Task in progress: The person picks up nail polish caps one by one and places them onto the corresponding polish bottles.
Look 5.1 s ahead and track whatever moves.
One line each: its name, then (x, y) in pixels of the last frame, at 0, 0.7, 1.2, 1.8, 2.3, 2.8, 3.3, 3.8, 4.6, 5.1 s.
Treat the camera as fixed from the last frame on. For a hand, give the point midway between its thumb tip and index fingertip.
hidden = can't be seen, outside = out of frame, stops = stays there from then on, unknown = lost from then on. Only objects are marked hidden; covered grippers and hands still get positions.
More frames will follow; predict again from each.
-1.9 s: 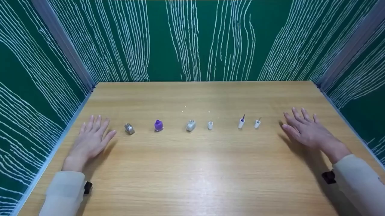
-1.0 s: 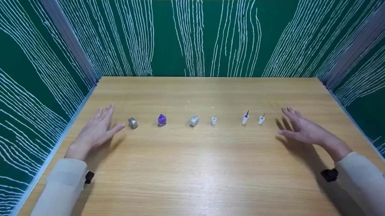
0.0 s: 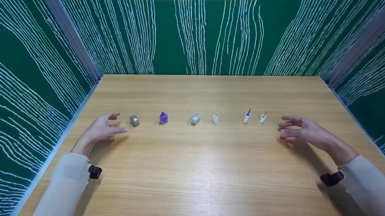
glittery bronze nail polish bottle: (135, 121) (135, 121) (135, 120) (137, 123) (139, 124) (140, 126) (148, 131) (161, 136) (173, 139) (186, 140)
left hand: (132, 120) (141, 121) (144, 120) (147, 123) (149, 125) (151, 127) (159, 132) (172, 136) (184, 140) (196, 141)
right hand: (288, 124) (281, 128) (277, 129) (272, 131) (270, 132) (268, 133) (268, 133) (269, 131) (270, 129) (276, 119)

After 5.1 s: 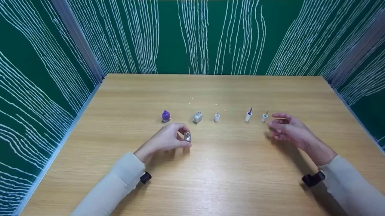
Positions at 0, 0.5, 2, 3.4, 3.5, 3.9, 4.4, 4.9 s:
glittery bronze nail polish bottle: (188, 137) (195, 138) (199, 141) (199, 140) (200, 140) (200, 140) (202, 141) (206, 138)
white cap with bronze-tinted brush: (264, 118) (264, 118) (265, 118) (268, 120) (267, 121) (263, 124) (252, 129) (243, 132)
left hand: (198, 139) (205, 140) (211, 144) (211, 142) (211, 143) (211, 143) (213, 143) (217, 140)
right hand: (278, 118) (274, 116) (273, 117) (274, 121) (273, 122) (268, 126) (258, 130) (249, 133)

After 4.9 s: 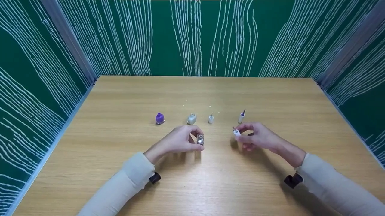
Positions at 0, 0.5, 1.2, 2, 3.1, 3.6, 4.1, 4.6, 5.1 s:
white cap with bronze-tinted brush: (237, 133) (230, 130) (224, 137) (224, 133) (226, 128) (220, 129) (218, 128) stops
right hand: (242, 134) (236, 133) (230, 137) (231, 133) (232, 127) (228, 127) (225, 125) stops

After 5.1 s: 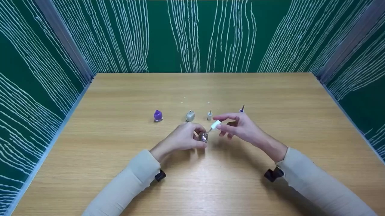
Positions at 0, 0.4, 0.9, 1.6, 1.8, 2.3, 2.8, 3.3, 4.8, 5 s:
white cap with bronze-tinted brush: (216, 125) (215, 126) (214, 128) (213, 130) (211, 131) (210, 133) (210, 134) stops
right hand: (222, 122) (222, 124) (221, 126) (219, 128) (218, 129) (218, 132) (218, 133) (221, 135) stops

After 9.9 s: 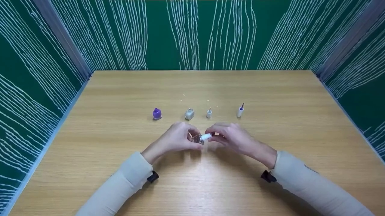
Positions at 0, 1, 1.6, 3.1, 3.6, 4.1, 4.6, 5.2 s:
glittery bronze nail polish bottle: (197, 139) (197, 136) (196, 131) (185, 133) (183, 133) stops
white cap with bronze-tinted brush: (206, 137) (205, 132) (204, 127) (186, 128) (183, 128) stops
left hand: (209, 142) (210, 139) (208, 131) (192, 133) (189, 133) stops
right hand: (215, 137) (214, 132) (211, 127) (195, 134) stops

